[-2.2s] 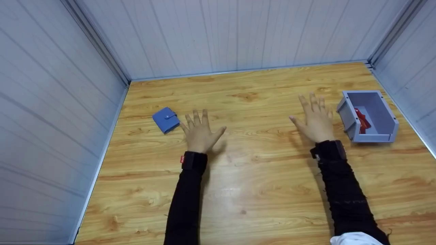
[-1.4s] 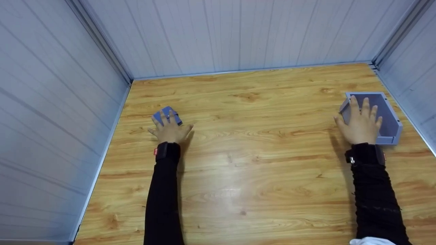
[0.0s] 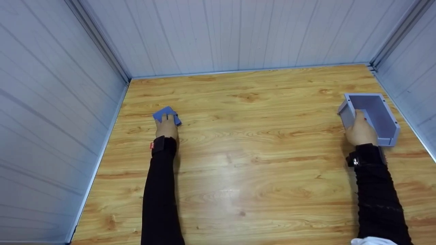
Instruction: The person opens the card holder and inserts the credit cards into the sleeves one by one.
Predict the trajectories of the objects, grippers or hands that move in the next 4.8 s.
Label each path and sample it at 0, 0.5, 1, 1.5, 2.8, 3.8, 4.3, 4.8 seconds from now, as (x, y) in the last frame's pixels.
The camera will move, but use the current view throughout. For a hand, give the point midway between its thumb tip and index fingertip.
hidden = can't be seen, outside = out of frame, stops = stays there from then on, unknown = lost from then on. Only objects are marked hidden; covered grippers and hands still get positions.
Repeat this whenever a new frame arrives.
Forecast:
blue card holder: (167, 117) (171, 119) (182, 121) (193, 125) (217, 132) (235, 136) stops
gray plastic storage bin: (370, 119) (362, 118) (352, 116) (340, 114) (317, 114) (306, 117) stops
left hand: (171, 118) (176, 120) (186, 124) (196, 127) (221, 135) (238, 141) stops
right hand: (353, 117) (346, 115) (334, 114) (323, 113) (300, 114) (289, 117) stops

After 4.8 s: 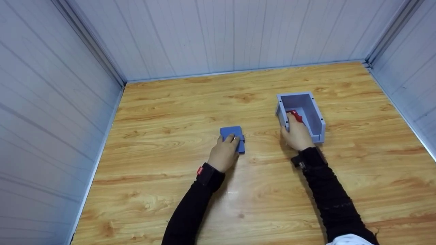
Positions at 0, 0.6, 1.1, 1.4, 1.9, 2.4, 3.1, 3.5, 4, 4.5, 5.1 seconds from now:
blue card holder: (233, 139) (235, 142) (237, 145) (237, 147) stops
left hand: (237, 143) (239, 147) (239, 149) (241, 152) (239, 151) (233, 148) stops
right hand: (283, 118) (282, 120) (280, 121) (280, 122) (281, 117) (265, 117) (243, 145) (238, 145) (236, 146) (236, 145) (246, 140)

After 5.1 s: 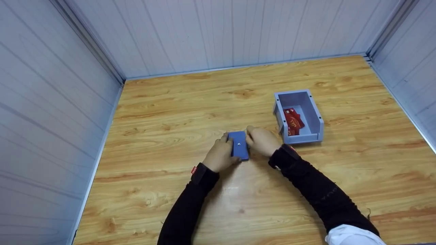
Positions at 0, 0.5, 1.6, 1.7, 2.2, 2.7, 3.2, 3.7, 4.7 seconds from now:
right hand: (246, 135) (254, 138) (256, 142) stops

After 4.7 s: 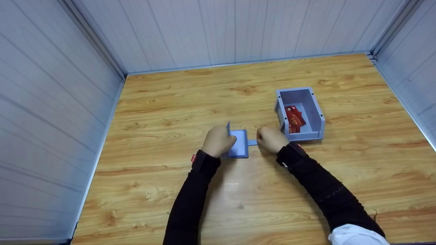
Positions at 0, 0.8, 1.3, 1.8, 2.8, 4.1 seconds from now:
blue card holder: (237, 144) (227, 143) (227, 143) (227, 143) (229, 143) (230, 147)
left hand: (226, 138) (206, 132) (205, 136) (206, 137) (212, 136) (256, 113)
right hand: (257, 139) (257, 139) (257, 139) (256, 139) (241, 142) (241, 143)

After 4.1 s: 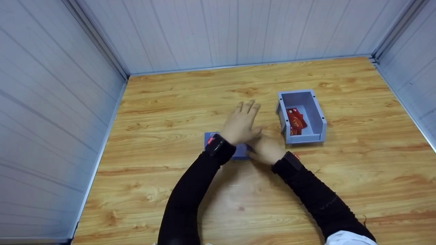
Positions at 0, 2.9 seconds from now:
left hand: (258, 115) (301, 127)

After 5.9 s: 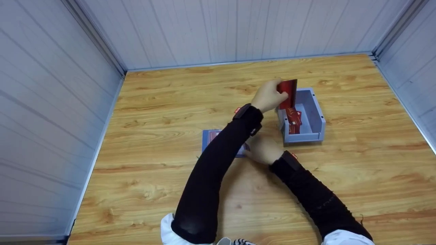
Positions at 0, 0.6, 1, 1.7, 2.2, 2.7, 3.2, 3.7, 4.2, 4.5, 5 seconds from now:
blue card holder: (214, 140) (231, 144) (227, 144) stops
red credit card: (287, 94) (255, 96) (238, 111) (222, 133) (219, 133) (221, 135) (225, 140) (229, 141) (231, 141) stops
left hand: (283, 89) (249, 89) (232, 103) (217, 124) (213, 124) (215, 127) (219, 132) (221, 133) (223, 133) stops

